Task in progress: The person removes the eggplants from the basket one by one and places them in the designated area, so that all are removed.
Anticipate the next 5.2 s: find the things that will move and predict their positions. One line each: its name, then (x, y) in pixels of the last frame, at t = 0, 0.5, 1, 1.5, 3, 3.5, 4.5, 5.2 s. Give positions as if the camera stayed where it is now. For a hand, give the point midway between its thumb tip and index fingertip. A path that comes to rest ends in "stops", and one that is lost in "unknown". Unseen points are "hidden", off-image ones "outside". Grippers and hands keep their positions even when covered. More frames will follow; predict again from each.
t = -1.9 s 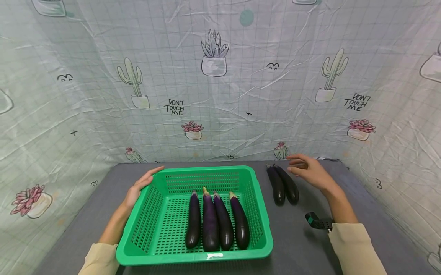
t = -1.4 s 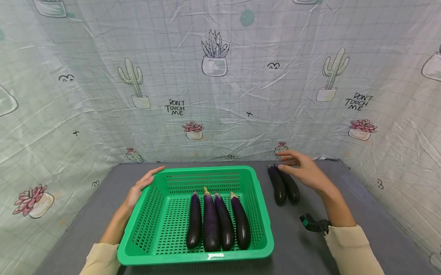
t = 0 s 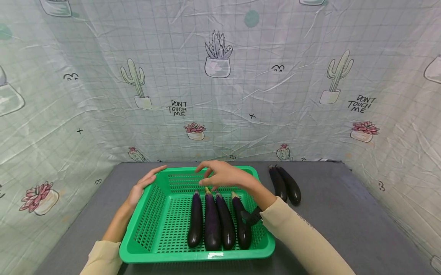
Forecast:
slim dark purple eggplant: (196, 220) (196, 220) (196, 220) (196, 223) (188, 222) (187, 216) (183, 198) (187, 188)
right hand: (195, 179) (186, 198) (186, 211) (185, 215) (179, 216) (177, 211) (174, 194) (179, 184)

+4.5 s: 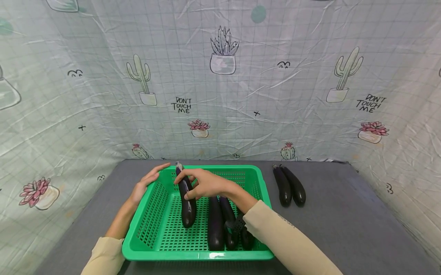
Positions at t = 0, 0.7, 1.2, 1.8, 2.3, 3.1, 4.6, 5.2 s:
slim dark purple eggplant: (187, 196) (191, 186) (203, 181) (222, 176) (236, 172) (269, 169) (314, 171) (315, 176)
right hand: (178, 192) (183, 182) (196, 176) (216, 171) (232, 167) (266, 163) (312, 162) (312, 168)

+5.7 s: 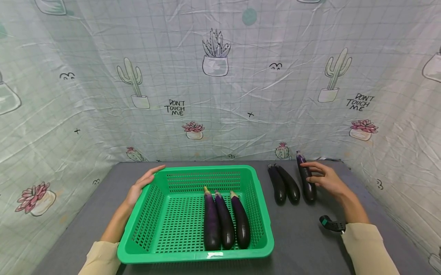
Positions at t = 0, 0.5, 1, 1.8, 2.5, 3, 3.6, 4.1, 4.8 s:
slim dark purple eggplant: (306, 179) (305, 179) (304, 180) (301, 184) stops
right hand: (303, 172) (302, 172) (301, 173) (298, 176) stops

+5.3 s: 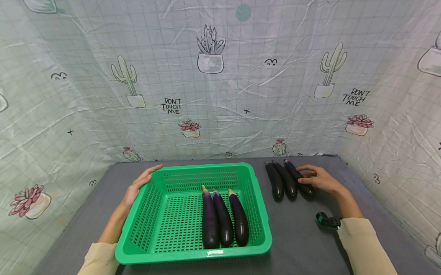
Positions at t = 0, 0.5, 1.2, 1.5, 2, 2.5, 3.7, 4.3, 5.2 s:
large purple eggplant with green stem: (209, 218) (209, 218) (209, 218) (209, 218) (209, 218) (209, 218) (207, 219) (202, 220) (200, 221)
right hand: (296, 175) (296, 175) (297, 165) (291, 160) (254, 159) (212, 170) (194, 206) (188, 214) (184, 217)

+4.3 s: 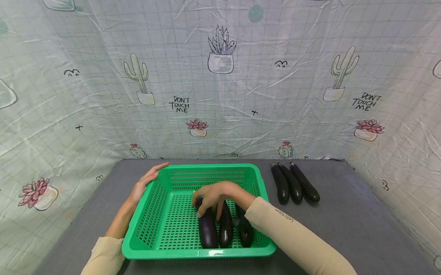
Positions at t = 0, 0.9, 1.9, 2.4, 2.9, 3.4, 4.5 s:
large purple eggplant with green stem: (206, 219) (204, 220) (202, 213) (203, 205) (208, 196) (227, 183) (273, 171)
right hand: (193, 212) (189, 216) (186, 207) (189, 198) (196, 189) (217, 176) (269, 166)

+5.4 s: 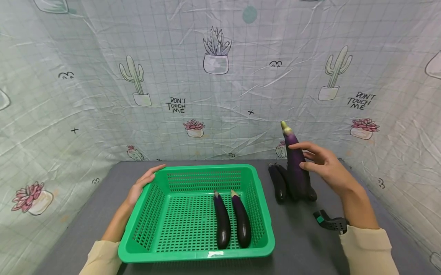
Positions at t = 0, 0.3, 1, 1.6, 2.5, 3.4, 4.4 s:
large purple eggplant with green stem: (296, 163) (307, 164) (317, 163) (321, 170) (319, 180) (317, 183) (315, 183)
right hand: (294, 156) (302, 156) (310, 157) (313, 163) (312, 171) (310, 173) (311, 175)

